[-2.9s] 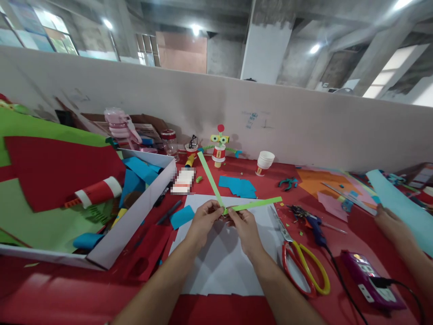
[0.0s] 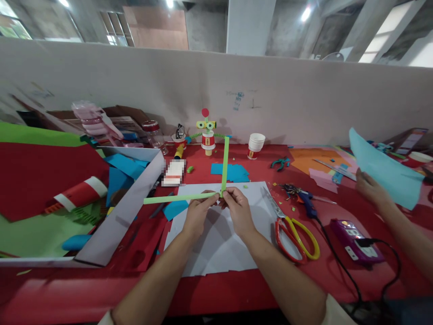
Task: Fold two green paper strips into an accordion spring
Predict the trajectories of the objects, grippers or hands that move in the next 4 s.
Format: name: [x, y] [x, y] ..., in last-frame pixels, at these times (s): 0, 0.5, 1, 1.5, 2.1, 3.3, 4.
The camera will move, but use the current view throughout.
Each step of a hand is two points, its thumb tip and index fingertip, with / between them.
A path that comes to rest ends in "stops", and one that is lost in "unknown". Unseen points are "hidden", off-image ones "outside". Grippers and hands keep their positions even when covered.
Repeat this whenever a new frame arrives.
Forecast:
right hand: [224, 191]/[222, 195] [223, 192]/[221, 196] [217, 199]/[216, 197] [217, 200]/[216, 199] [220, 194]/[217, 194] [222, 191]/[221, 196] [220, 194]/[218, 193]

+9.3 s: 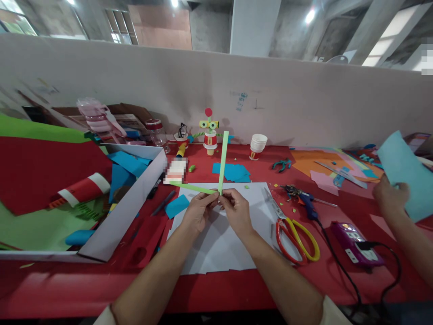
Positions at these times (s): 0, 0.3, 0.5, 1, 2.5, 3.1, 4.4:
left hand: [219, 193]/[216, 192] [220, 195]/[218, 194] [221, 194]/[218, 193] [221, 195]/[222, 198] [221, 193]/[217, 203] [221, 193]/[219, 202] [221, 195]/[222, 197]

